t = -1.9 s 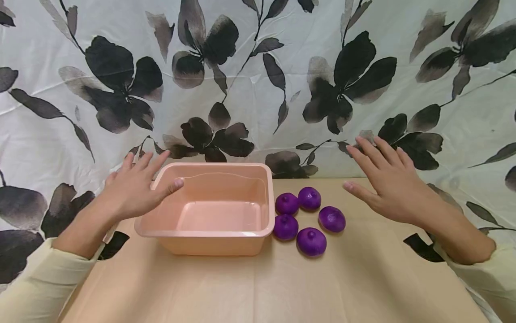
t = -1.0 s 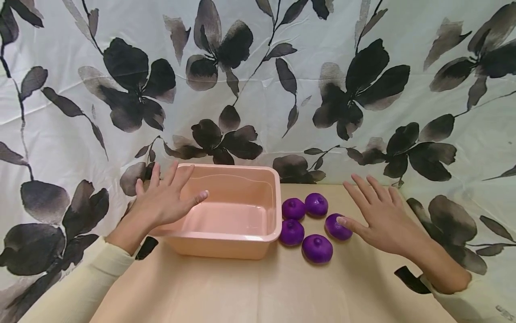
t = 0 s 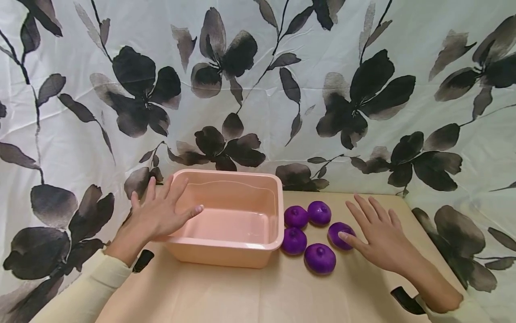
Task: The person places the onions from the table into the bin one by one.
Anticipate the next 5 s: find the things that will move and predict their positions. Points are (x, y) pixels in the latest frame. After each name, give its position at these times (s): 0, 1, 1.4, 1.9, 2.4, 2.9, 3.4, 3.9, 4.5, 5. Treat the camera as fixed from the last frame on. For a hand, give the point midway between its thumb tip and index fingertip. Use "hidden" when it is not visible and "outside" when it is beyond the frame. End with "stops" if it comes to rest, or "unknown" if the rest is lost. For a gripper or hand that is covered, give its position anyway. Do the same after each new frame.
purple onion: (341, 236) (341, 236) (341, 236) (343, 238) (342, 234) (342, 230) (340, 225) (338, 225) (334, 224) (324, 217)
right hand: (351, 218) (351, 230) (349, 235) (349, 238) (345, 235) (346, 232) (344, 228) (342, 227) (338, 226) (330, 219)

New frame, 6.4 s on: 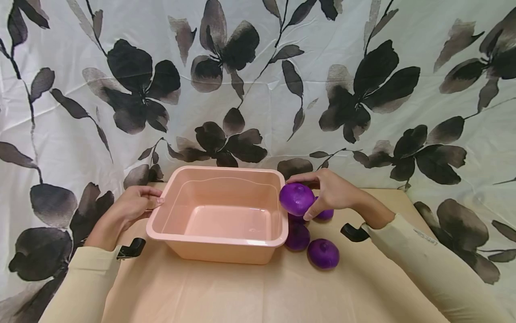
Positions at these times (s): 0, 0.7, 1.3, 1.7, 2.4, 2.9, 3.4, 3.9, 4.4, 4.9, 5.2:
purple onion: (297, 199) (273, 193) (249, 185) (236, 184) (217, 188) (206, 193) (199, 195) (198, 196) (195, 197) (194, 205) (195, 213)
right hand: (301, 201) (277, 195) (252, 186) (240, 187) (220, 190) (209, 195) (203, 197) (202, 198) (200, 199) (200, 208) (198, 209)

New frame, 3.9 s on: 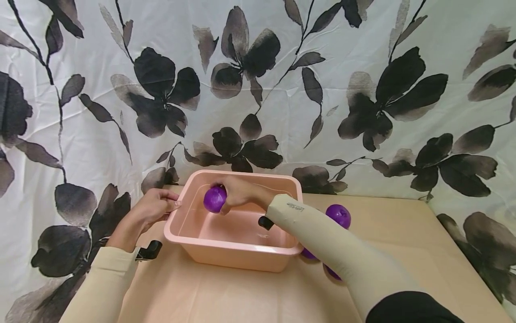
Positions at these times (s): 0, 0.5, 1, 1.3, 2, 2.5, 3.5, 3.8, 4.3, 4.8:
purple onion: (215, 199) (212, 200) (211, 208) (211, 216) (216, 218) stops
purple onion: (332, 273) (332, 273) (332, 273) (332, 273) (332, 273) (332, 273) (332, 273) (332, 273) (353, 263) (347, 265)
right hand: (221, 201) (218, 202) (218, 211) (216, 212) (224, 202) (265, 194) (338, 229) (343, 241) (348, 259) (345, 262)

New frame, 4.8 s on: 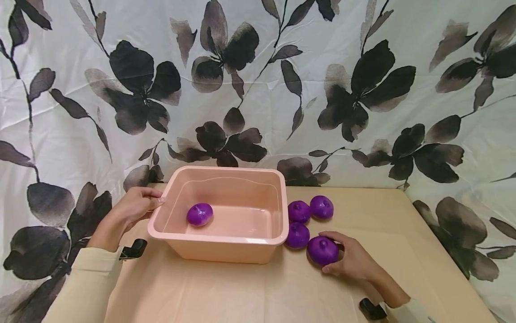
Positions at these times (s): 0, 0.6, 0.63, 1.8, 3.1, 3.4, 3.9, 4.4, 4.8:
purple onion: (322, 251) (326, 245) (326, 245) (324, 224) (302, 212) (296, 208) (283, 204) (265, 200) (254, 197)
right hand: (327, 253) (329, 248) (329, 248) (327, 228) (305, 215) (299, 210) (288, 206) (271, 202) (259, 200)

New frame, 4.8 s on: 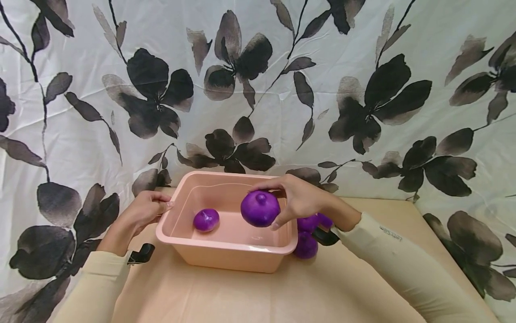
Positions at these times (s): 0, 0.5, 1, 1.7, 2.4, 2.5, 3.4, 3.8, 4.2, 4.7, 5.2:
purple onion: (260, 208) (247, 201) (228, 199) (210, 206) (202, 219) (202, 220) (200, 230) (214, 235) stops
right hand: (265, 211) (251, 205) (232, 202) (214, 208) (206, 225) (206, 226) (206, 234) unknown

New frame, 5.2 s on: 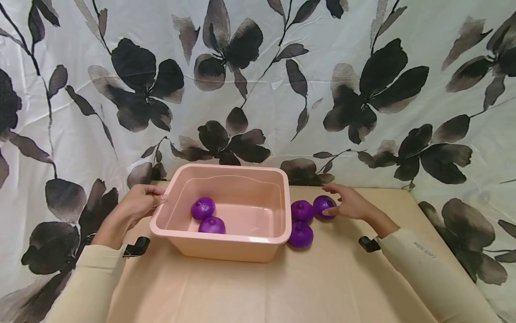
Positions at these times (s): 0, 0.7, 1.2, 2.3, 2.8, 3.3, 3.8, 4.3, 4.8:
purple onion: (324, 208) (323, 210) (326, 208) (320, 200) (314, 195) (300, 189) (269, 181) (245, 177) (228, 175)
right hand: (328, 200) (328, 211) (331, 208) (327, 200) (320, 195) (306, 190) (278, 182) (254, 177) (236, 176)

